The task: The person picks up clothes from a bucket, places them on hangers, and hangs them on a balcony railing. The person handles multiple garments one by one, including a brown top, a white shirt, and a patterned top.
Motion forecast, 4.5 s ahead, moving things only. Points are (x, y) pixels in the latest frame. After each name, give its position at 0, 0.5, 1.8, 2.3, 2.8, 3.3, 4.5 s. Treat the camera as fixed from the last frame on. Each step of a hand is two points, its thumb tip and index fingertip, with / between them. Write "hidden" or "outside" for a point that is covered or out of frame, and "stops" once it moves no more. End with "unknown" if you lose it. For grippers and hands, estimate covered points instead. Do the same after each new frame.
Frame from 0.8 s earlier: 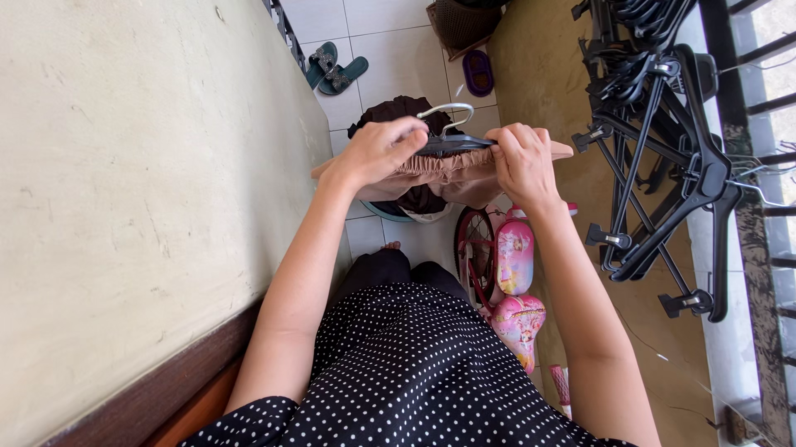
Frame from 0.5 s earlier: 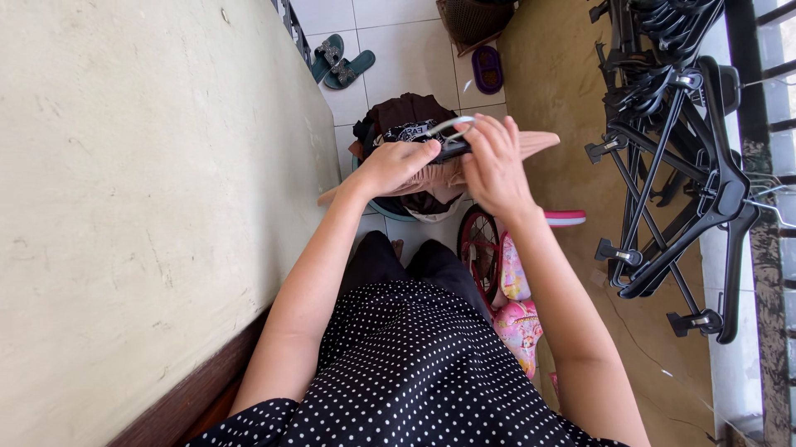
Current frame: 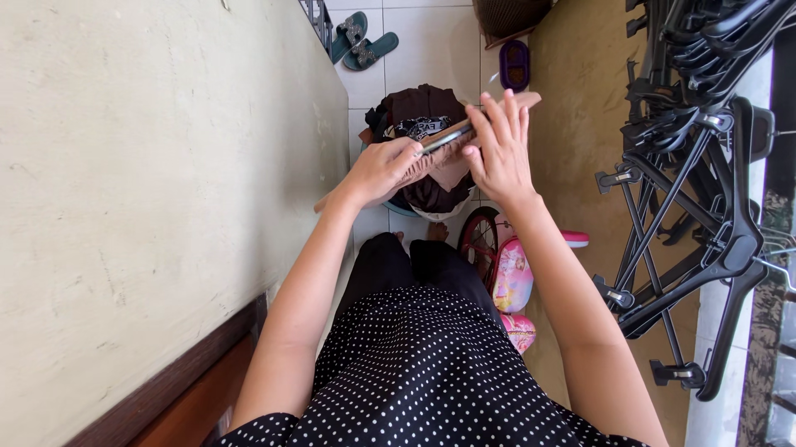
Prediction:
tan trousers with elastic waistband: (435, 161) (408, 82) (460, 56) (450, 64) (437, 73) (402, 129) (368, 193)
black hanger with metal hook: (438, 140) (367, 77) (422, 74) (414, 69) (417, 74) (388, 84) (397, 90)
black underwear with white lettering: (419, 127) (419, 127) (419, 127) (515, 64) (490, 39) (463, 86) (416, 201)
left hand: (418, 146)/(418, 155) (335, 83)/(345, 104) (399, 84)/(411, 93) (410, 108)/(407, 83) (413, 111)/(405, 91) (394, 135)/(414, 118) (392, 132)/(393, 132)
right hand: (465, 141)/(475, 107) (531, 119)/(519, 130) (520, 133)/(535, 115) (516, 130)/(521, 126) (509, 94)/(504, 107) (501, 112)/(497, 84) (480, 192)/(474, 182)

